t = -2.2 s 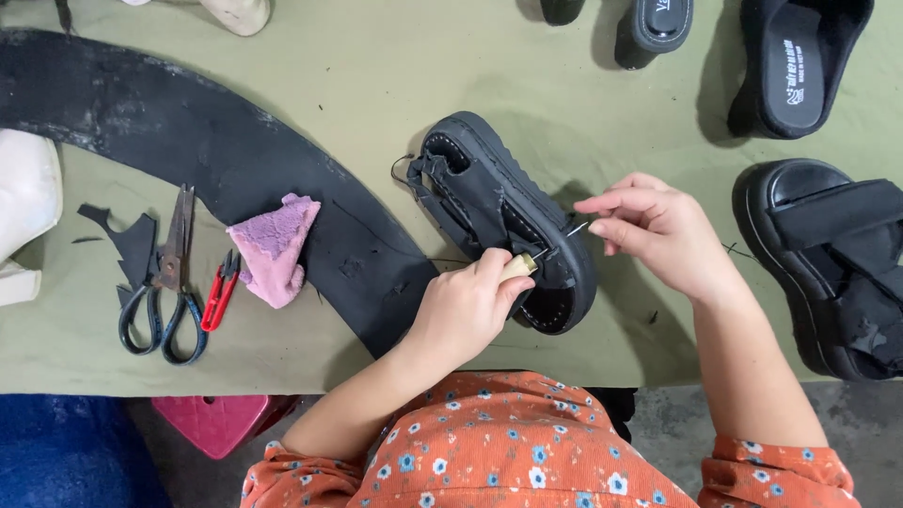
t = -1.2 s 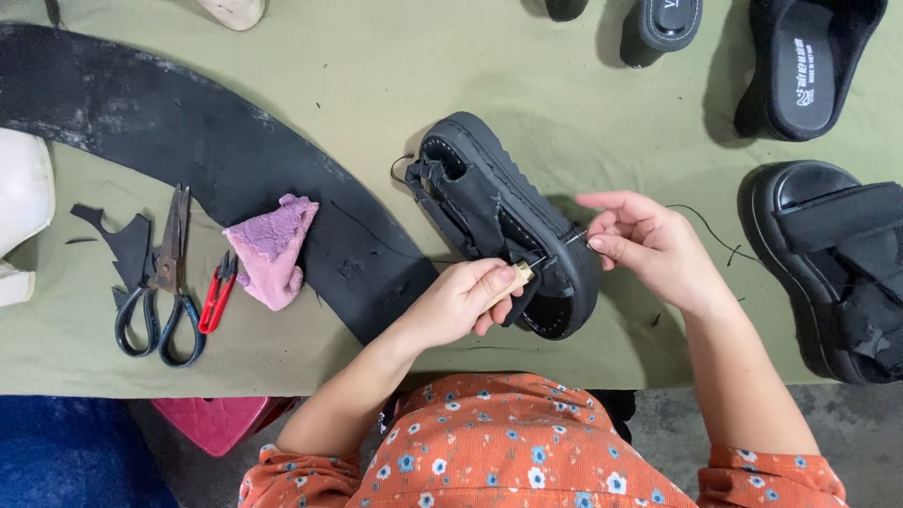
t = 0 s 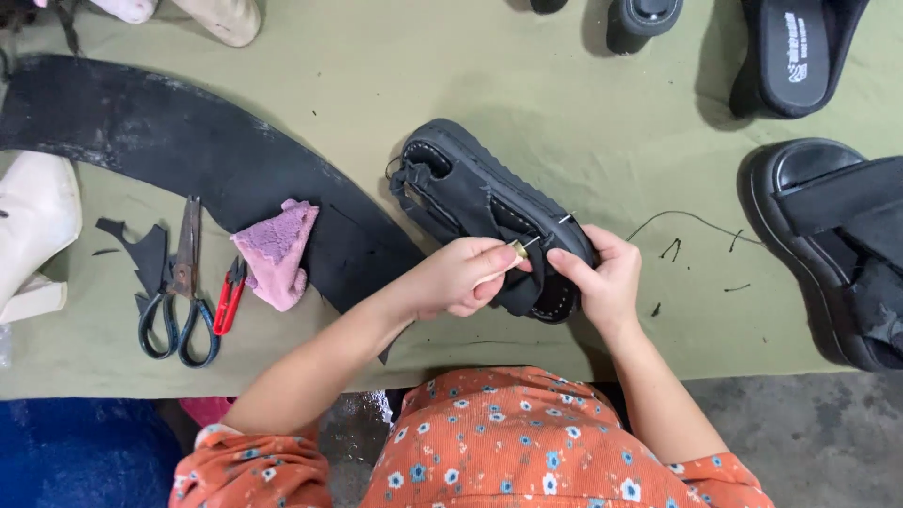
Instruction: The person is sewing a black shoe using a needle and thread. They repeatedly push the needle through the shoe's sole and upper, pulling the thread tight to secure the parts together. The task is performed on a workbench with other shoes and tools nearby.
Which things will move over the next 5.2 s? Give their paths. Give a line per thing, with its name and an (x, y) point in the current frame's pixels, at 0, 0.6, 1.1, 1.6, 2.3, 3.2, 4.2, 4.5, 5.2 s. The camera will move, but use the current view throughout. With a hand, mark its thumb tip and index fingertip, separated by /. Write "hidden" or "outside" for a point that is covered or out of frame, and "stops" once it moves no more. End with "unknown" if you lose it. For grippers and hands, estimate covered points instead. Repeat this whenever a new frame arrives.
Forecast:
wooden-handled sewing awl: (515, 251) (506, 274) (496, 293) (491, 296) (499, 249) (498, 237) stops
black sewing thread: (674, 213) (674, 213) (674, 213) (674, 213) (674, 213) (656, 240) (667, 233) stops
left hand: (514, 252)/(525, 271) (498, 291)/(502, 261) (487, 310)/(506, 265) (494, 310)/(506, 259) (495, 285)/(497, 234) stops
right hand: (555, 253)/(563, 245) (547, 259)/(556, 254) (546, 258)/(561, 249) (549, 258)/(567, 242) (534, 242)/(541, 225) (532, 223)/(534, 222) (541, 230)/(539, 225) (546, 235)/(544, 238) (541, 220)/(539, 225)

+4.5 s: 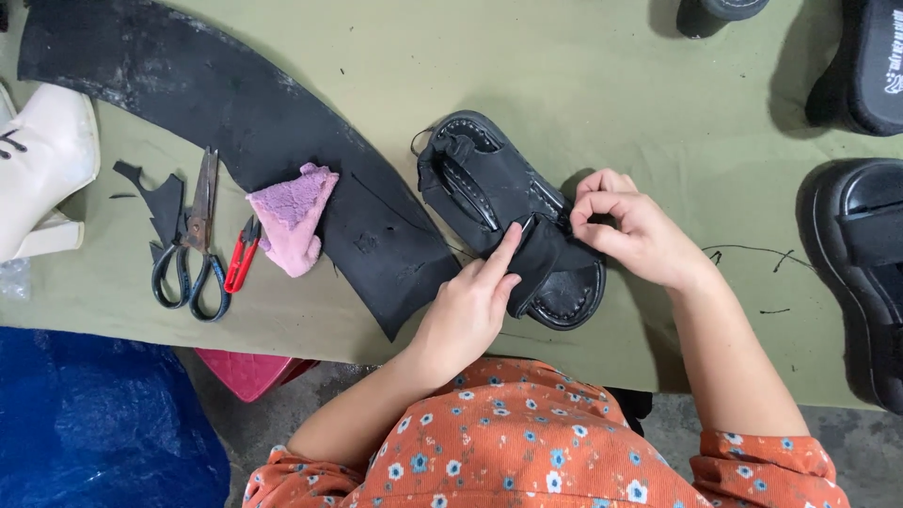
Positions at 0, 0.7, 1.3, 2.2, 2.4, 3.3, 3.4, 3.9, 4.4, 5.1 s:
wooden-handled sewing awl: (523, 229) (522, 229) (522, 230) (522, 231) (522, 231) (465, 260) (450, 259) (488, 246) (490, 214) (514, 210)
black sewing thread: (715, 247) (715, 247) (708, 249) (627, 252) (623, 252) (645, 255) (645, 255) (629, 233) (625, 237) (651, 209)
left hand: (513, 278)/(518, 229) (513, 277)/(517, 228) (511, 278)/(517, 228) (510, 280)/(517, 229) (513, 283)/(517, 231) (495, 272)/(505, 261) (473, 268)/(482, 252) (526, 263)/(517, 265) (522, 231)/(519, 235) (540, 221)/(537, 226)
right hand: (575, 232)/(573, 235) (572, 216)/(569, 220) (551, 228)/(557, 216) (582, 209)/(581, 221) (606, 222)/(594, 226) (640, 190)/(624, 166) (642, 223)/(629, 206) (636, 237)/(643, 239) (625, 240)/(636, 244) (690, 200)/(698, 207)

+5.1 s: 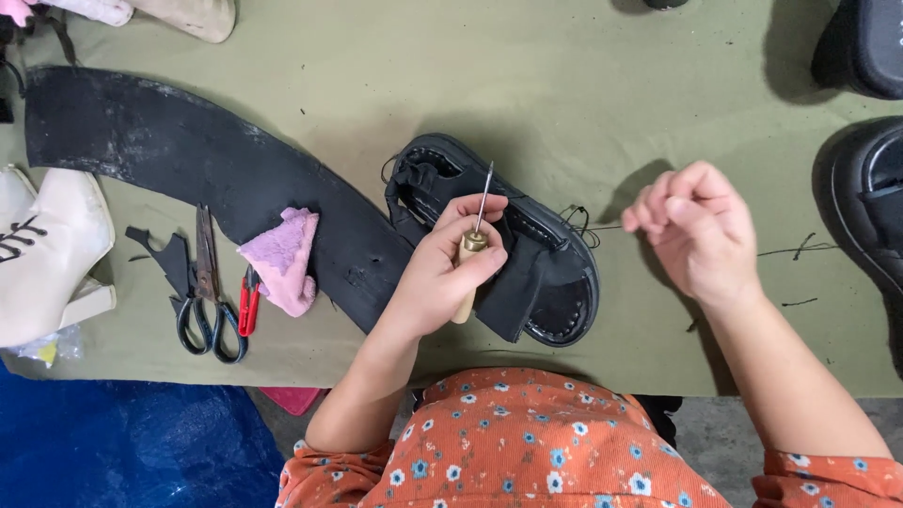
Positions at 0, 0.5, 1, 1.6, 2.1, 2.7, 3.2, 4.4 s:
wooden-handled sewing awl: (473, 244) (470, 238) (466, 236) (523, 214) (504, 220) (503, 220) (497, 226) (476, 232)
black sewing thread: (618, 226) (676, 229) (620, 240) (622, 210) (620, 202) (722, 239) (730, 227) (620, 199)
left hand: (502, 251)/(499, 258) (499, 243)/(498, 248) (461, 256)/(484, 250) (524, 209)/(524, 184) (507, 209)/(528, 200) (512, 211)/(526, 202) (520, 212)/(527, 199) (507, 217)/(517, 215)
right hand: (667, 206)/(677, 212) (778, 203)/(798, 212) (636, 261)/(650, 258) (696, 181)/(664, 210) (604, 229)/(600, 197) (589, 219)/(603, 223) (606, 194)/(612, 197) (628, 181)/(633, 196)

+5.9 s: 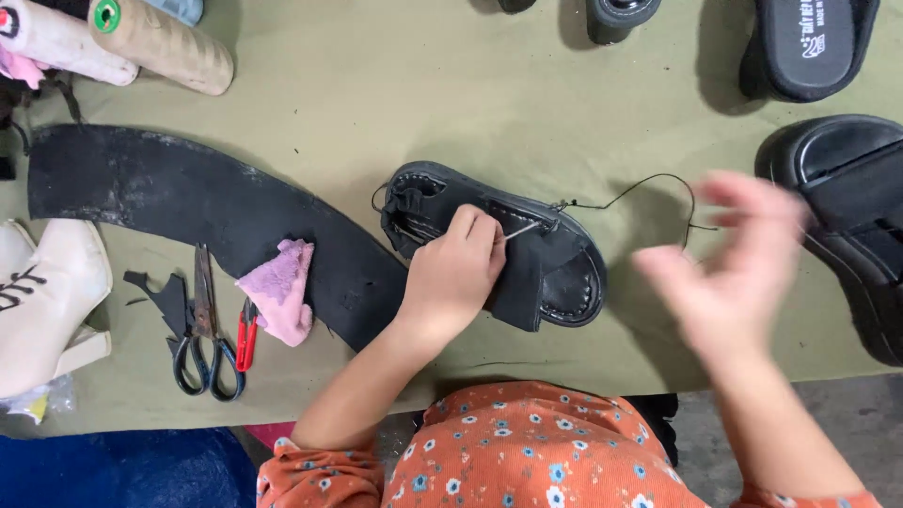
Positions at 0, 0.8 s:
black strappy sandal: (497, 244) (497, 220)
wooden-handled sewing awl: (505, 237) (496, 255)
left hand: (495, 245)/(487, 248) (502, 270)/(497, 299)
right hand: (672, 252)/(741, 187) (534, 276)/(601, 222)

